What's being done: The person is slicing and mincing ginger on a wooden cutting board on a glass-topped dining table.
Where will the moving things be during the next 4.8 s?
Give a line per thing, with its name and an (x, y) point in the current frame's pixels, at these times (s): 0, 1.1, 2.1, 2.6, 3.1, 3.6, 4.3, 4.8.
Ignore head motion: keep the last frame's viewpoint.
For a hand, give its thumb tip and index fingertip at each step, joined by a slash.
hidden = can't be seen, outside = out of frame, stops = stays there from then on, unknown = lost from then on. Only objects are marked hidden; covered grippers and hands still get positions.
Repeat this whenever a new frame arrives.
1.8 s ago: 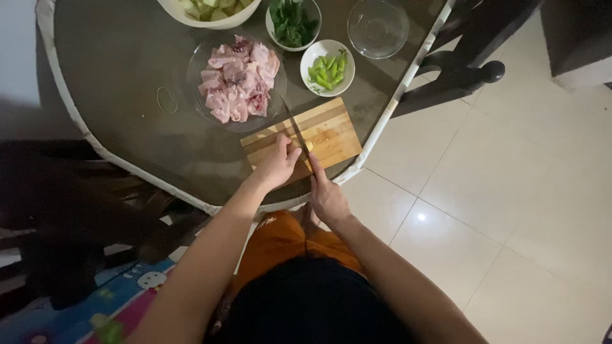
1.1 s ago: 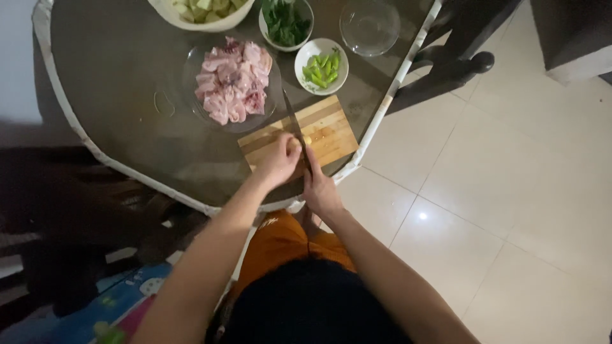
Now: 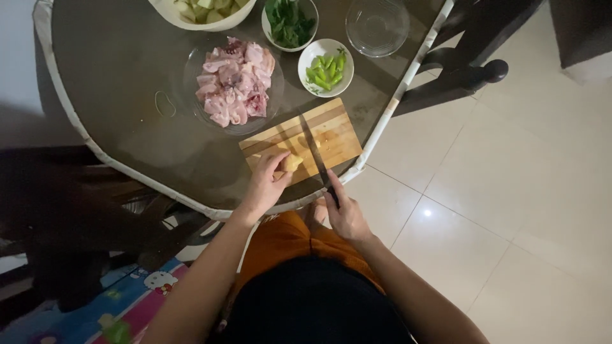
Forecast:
kitchen knife with black handle: (317, 155) (305, 146) (305, 150) (306, 153) (313, 151) (306, 150) (300, 150) (307, 165)
large piece of peeled ginger: (291, 162) (296, 154) (283, 161) (281, 157) (287, 158) (285, 156) stops
left hand: (290, 174)/(288, 154) (299, 161)/(295, 146) (277, 165)/(280, 154) (290, 166)/(276, 145) (283, 155)/(282, 148) (285, 161)/(285, 146) (281, 166)/(275, 145) (305, 160)/(306, 155)
right hand: (326, 197)/(332, 170) (313, 186)/(318, 160) (313, 186)/(318, 159) (315, 191)/(320, 164) (318, 189)/(326, 162) (314, 190)/(319, 163) (319, 195)/(313, 174) (326, 200)/(317, 181)

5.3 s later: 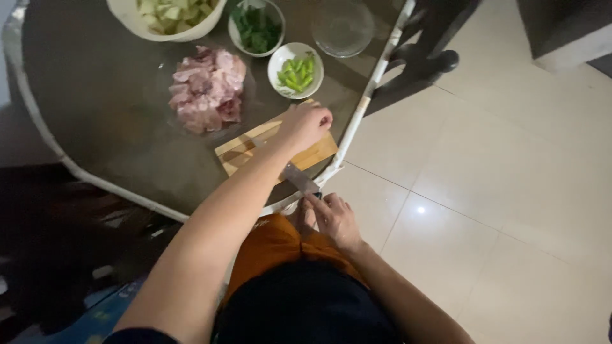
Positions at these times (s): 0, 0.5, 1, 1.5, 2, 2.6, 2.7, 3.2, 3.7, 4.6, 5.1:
kitchen knife with black handle: (297, 177) (301, 172) (296, 175) (290, 170) (279, 173) (275, 172) (276, 171) (281, 172) (273, 174) stops
left hand: (330, 124)/(328, 124) (308, 97)/(312, 83) (252, 175)/(252, 161) (266, 175)/(255, 162) (268, 175)/(258, 162) (268, 173)/(260, 159) (266, 172)/(257, 159) (253, 174)/(246, 162) (258, 173)/(249, 164) (261, 173)/(254, 162) (231, 164)/(242, 162)
right hand: (318, 211)/(308, 194) (321, 212)/(315, 194) (315, 212)/(314, 194) (307, 208)/(308, 183) (299, 212)/(298, 185) (293, 211)/(290, 184) (294, 210)/(291, 184) (297, 209)/(298, 183) (290, 211)/(290, 186) (283, 214)/(283, 185) (285, 211)/(287, 183)

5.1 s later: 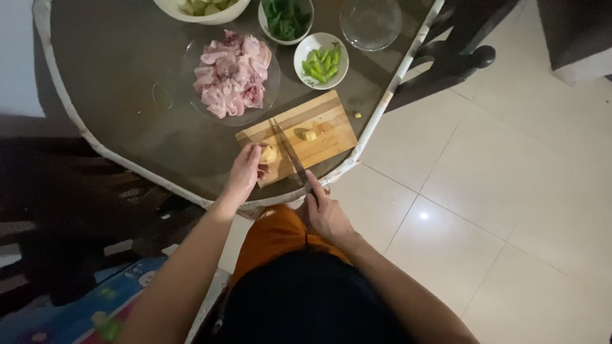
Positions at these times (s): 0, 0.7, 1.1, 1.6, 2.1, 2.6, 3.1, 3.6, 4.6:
kitchen knife with black handle: (294, 160) (294, 158) (288, 157) (285, 155) (291, 158) (316, 161) (296, 128) (270, 126) (389, 75)
large piece of peeled ginger: (268, 154) (271, 151) (270, 149) (272, 149) (269, 158) (260, 160) (254, 159) (255, 162) (275, 148)
left hand: (256, 148)/(265, 146) (278, 156)/(271, 145) (279, 156)/(269, 144) (277, 156)/(267, 144) (276, 168)/(269, 151) (262, 167)/(256, 152) (264, 168)/(252, 145) (262, 170)/(252, 150) (278, 164)/(269, 132)
right hand: (307, 197)/(311, 170) (309, 200)/(310, 172) (301, 201)/(302, 172) (297, 197)/(300, 169) (305, 198)/(307, 171) (326, 205)/(332, 180) (291, 170)/(302, 171) (282, 149)/(285, 143) (366, 124)/(376, 130)

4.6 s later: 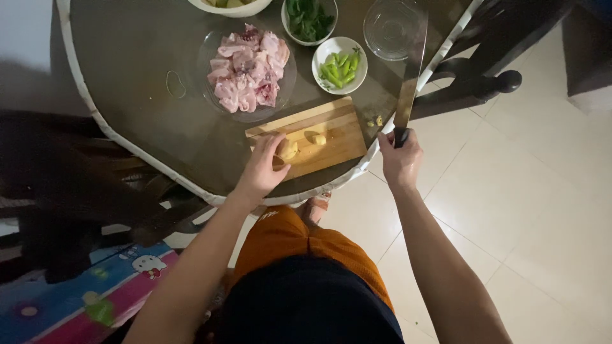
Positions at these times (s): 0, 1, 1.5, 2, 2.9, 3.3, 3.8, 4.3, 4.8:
kitchen knife with black handle: (409, 88) (348, 142) (337, 153) (308, 158) (300, 154) (299, 152) stops
large piece of peeled ginger: (287, 149) (272, 148) (288, 149) (284, 150) (292, 153) (296, 151) hidden hidden hidden
left hand: (288, 165)/(283, 133) (261, 136)/(274, 135) (299, 160)/(287, 137) (277, 158)/(268, 139) (288, 146)/(284, 145) (291, 145)/(283, 149) (291, 144)/(284, 147) (292, 144)/(282, 144) (292, 145)/(280, 139)
right hand: (381, 134)/(390, 141) (349, 183)/(354, 193) (339, 191)/(345, 200) (327, 202)/(326, 175) (314, 200)/(314, 169) (317, 202)/(319, 169) (313, 197)/(316, 167) (310, 196)/(312, 170) (310, 195)/(310, 168)

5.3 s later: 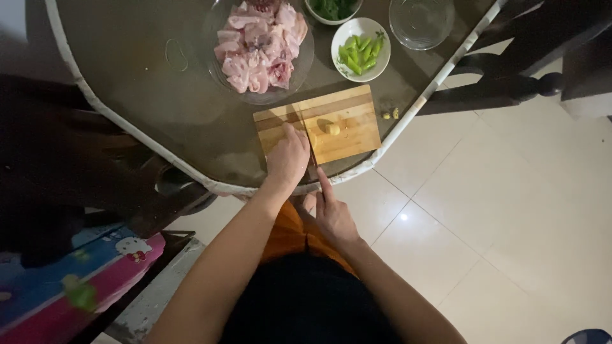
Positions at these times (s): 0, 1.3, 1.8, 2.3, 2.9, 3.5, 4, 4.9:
kitchen knife with black handle: (310, 145) (308, 144) (309, 144) (323, 145) (316, 143) (312, 138) (313, 135) (311, 133)
large piece of peeled ginger: hidden (294, 150) (295, 151) (298, 142) (301, 142) (303, 138) hidden hidden
glass plate of raw chicken: (260, 46) (230, 44) (214, 40) stops
left hand: (301, 132)/(286, 128) (215, 88)/(218, 90) (278, 141)/(277, 129) (303, 149)/(295, 135) (302, 138)/(293, 126) (300, 131)/(296, 135) (300, 131)/(291, 131) (299, 132)/(290, 128)
right hand: (317, 196)/(322, 168) (317, 189)/(321, 161) (319, 188)/(322, 161) (331, 190)/(337, 163) (323, 188)/(328, 159) (319, 189)/(324, 159) (318, 191)/(326, 158) (317, 185)/(322, 154)

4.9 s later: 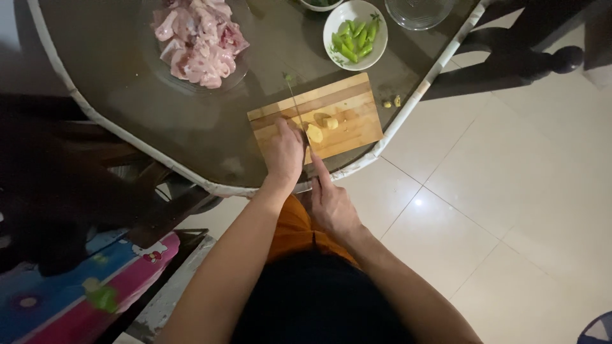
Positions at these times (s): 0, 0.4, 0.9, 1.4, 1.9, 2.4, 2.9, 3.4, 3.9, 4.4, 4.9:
right hand: (314, 184)/(317, 152) (311, 173)/(314, 145) (312, 188)/(318, 158) (308, 180)/(312, 150) (312, 185)/(316, 157) (309, 183)/(314, 153) (310, 184)/(316, 152) (308, 183)/(317, 151) (310, 177)/(316, 144) (308, 167)/(311, 139) (311, 173)/(323, 150)

